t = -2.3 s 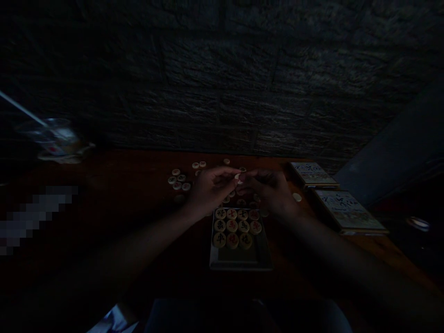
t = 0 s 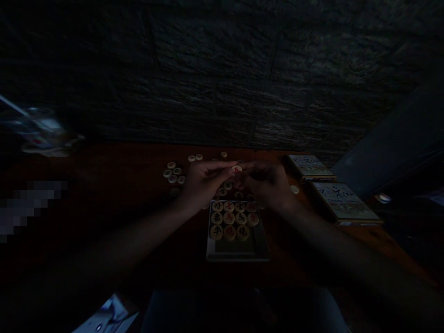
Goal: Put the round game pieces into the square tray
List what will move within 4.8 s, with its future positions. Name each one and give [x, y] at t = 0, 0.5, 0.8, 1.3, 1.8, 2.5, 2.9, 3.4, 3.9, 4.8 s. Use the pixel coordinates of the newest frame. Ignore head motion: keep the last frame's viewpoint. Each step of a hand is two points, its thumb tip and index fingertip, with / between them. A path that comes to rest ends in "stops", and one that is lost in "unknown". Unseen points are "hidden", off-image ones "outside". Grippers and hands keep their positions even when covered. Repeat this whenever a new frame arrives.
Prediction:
left hand: [238, 171]/[240, 163] [241, 177]/[242, 164] [239, 174]/[242, 169] [239, 168]/[238, 165] [240, 168]/[242, 171] [240, 171]/[242, 177] [241, 174]/[242, 179] [242, 175]/[244, 176] stops
right hand: [235, 177]/[233, 170] [238, 171]/[237, 172] [237, 173]/[240, 177] [237, 179]/[235, 167] [241, 179]/[236, 165] [239, 184]/[235, 167] [238, 185]/[234, 171] stops

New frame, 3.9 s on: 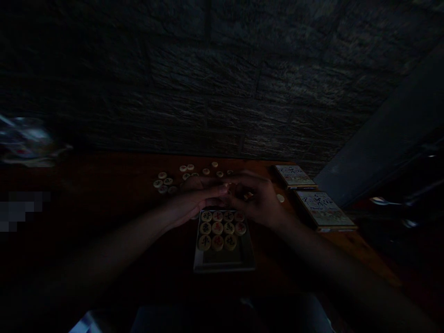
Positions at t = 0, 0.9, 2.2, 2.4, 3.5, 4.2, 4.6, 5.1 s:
left hand: [231, 187]/[232, 187] [228, 185]/[230, 185] [227, 188]/[227, 180] [229, 190]/[227, 181] [229, 192]/[233, 179] [226, 187]/[231, 178] [228, 192]/[231, 183] [225, 182]/[225, 174]
right hand: [224, 196]/[220, 183] [225, 194]/[220, 182] [227, 187]/[227, 178] [226, 187]/[228, 180] [224, 186]/[228, 189] [223, 189]/[224, 185] [221, 191]/[224, 190] [224, 187]/[220, 180]

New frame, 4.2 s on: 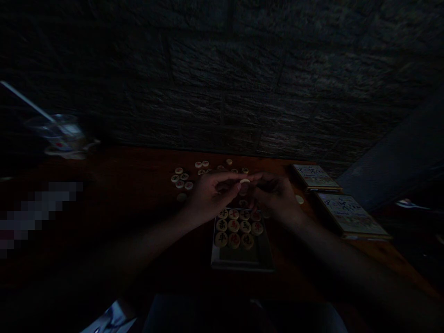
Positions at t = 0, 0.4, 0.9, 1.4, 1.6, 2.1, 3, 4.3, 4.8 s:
round wooden game piece with red character: [245, 182] [246, 185] [244, 178] [243, 182] [243, 183] [245, 185] [256, 227] hidden [258, 243]
left hand: [244, 186]/[250, 177] [246, 191]/[249, 182] [243, 180]/[243, 173] [244, 180]/[241, 173] [243, 182]/[241, 165] [246, 182]/[248, 174] [240, 176]/[246, 186] [243, 182]/[246, 188] [215, 159]/[220, 164]
right hand: [242, 188]/[242, 184] [240, 189]/[242, 188] [242, 186]/[238, 179] [244, 190]/[242, 178] [243, 192]/[239, 177] [244, 194]/[243, 183] [266, 225]/[254, 215] [271, 247]/[261, 249] [266, 183]/[261, 186]

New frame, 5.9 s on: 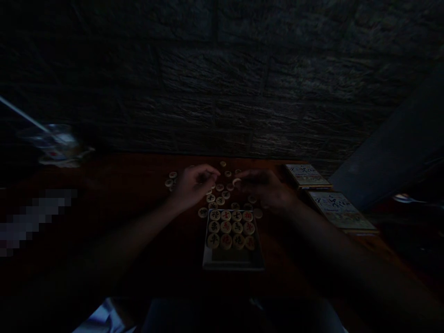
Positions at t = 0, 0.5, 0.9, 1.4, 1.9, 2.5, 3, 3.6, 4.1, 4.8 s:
left hand: [217, 176]/[220, 176] [230, 186]/[231, 182] [231, 189]/[234, 182] [232, 185]/[234, 179] [232, 186]/[233, 177] [234, 189]/[235, 179] [234, 187]/[235, 178] [232, 182]/[236, 178] [231, 181]/[233, 177] [236, 191]/[238, 177]

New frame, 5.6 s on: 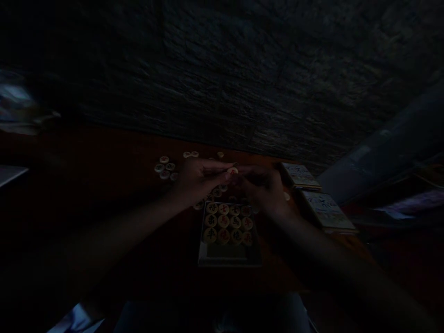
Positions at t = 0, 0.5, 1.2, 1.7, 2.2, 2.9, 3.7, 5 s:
left hand: [235, 177]/[235, 166] [233, 179]/[234, 171] [235, 183]/[235, 173] [235, 176]/[233, 169] [236, 186]/[236, 172] [231, 172]/[232, 165] [234, 171]/[234, 176] [237, 176]/[236, 180]
right hand: [230, 177]/[229, 173] [230, 176]/[227, 175] [230, 177]/[228, 178] [231, 176]/[227, 174] [229, 181]/[229, 175] [234, 175]/[229, 168] [232, 183]/[230, 168] [228, 187]/[227, 170]

